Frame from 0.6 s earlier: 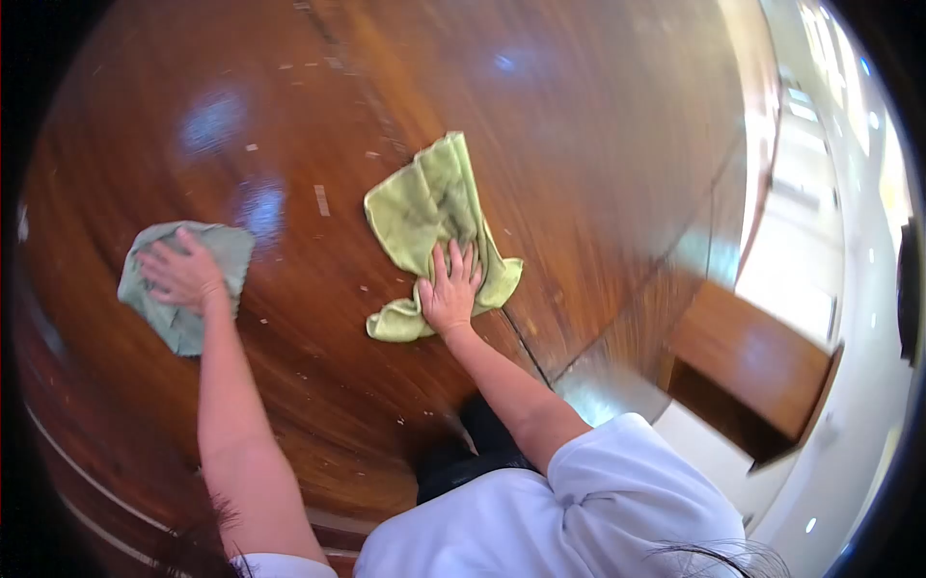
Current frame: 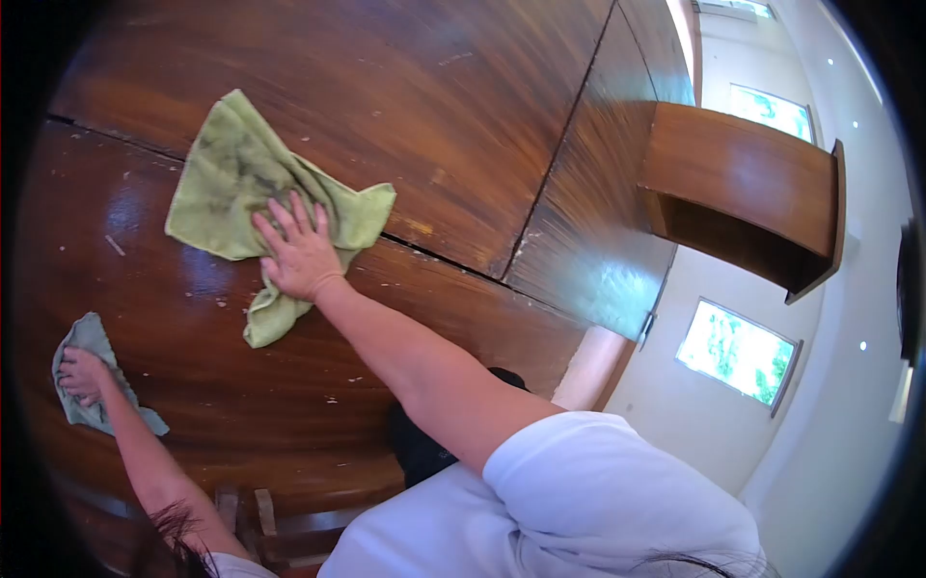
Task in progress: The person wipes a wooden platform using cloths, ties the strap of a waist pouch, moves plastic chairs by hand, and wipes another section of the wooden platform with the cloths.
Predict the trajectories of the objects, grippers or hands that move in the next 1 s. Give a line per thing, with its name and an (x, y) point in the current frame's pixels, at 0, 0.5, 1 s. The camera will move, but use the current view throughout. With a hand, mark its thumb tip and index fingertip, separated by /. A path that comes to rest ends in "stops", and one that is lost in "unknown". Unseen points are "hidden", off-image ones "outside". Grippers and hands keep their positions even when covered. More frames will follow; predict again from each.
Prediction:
gray cloth: (98, 381) (291, 367) (322, 362)
light green cloth: (260, 199) (324, 233) (551, 306)
left hand: (65, 344)/(59, 362) (321, 331)/(296, 322) (345, 333)/(321, 316)
right hand: (265, 259)/(259, 210) (327, 278)/(319, 240) (558, 324)/(556, 308)

